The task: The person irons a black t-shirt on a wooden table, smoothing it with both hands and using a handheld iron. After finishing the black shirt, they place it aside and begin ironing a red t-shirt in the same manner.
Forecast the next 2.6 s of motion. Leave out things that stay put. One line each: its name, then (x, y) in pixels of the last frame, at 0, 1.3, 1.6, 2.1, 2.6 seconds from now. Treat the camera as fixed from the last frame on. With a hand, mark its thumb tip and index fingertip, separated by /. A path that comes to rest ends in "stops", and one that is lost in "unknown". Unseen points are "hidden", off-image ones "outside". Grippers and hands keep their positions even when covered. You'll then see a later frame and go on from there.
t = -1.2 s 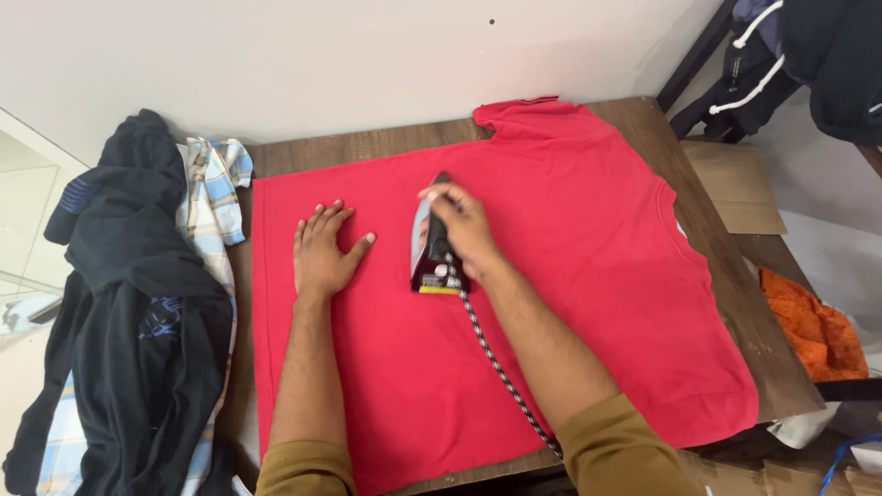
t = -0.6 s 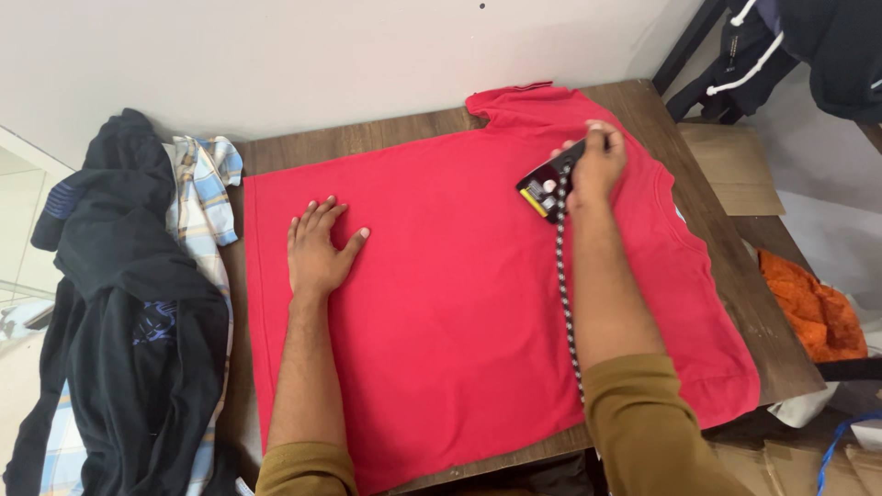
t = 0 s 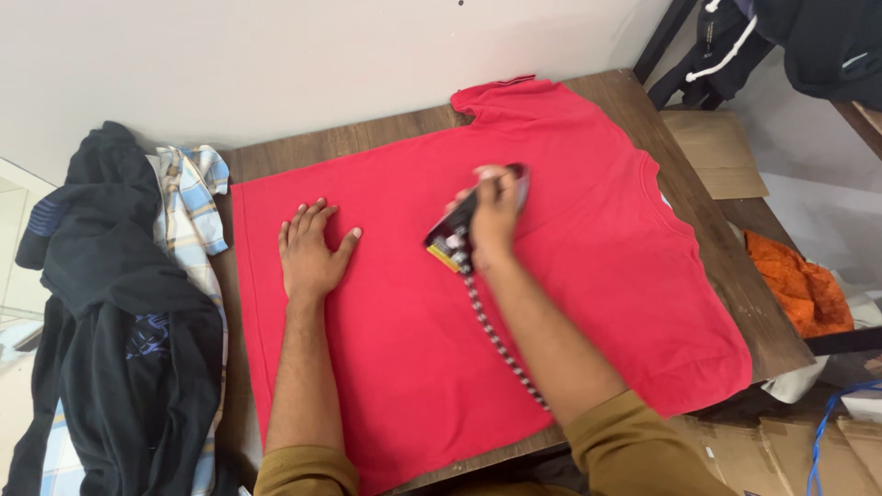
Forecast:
black and silver corded iron: (473, 220) (499, 262) (452, 281) stops
right hand: (485, 175)/(483, 174) (490, 239)/(522, 229) (465, 266)/(497, 222) (653, 304)/(688, 275) (668, 306)/(689, 288)

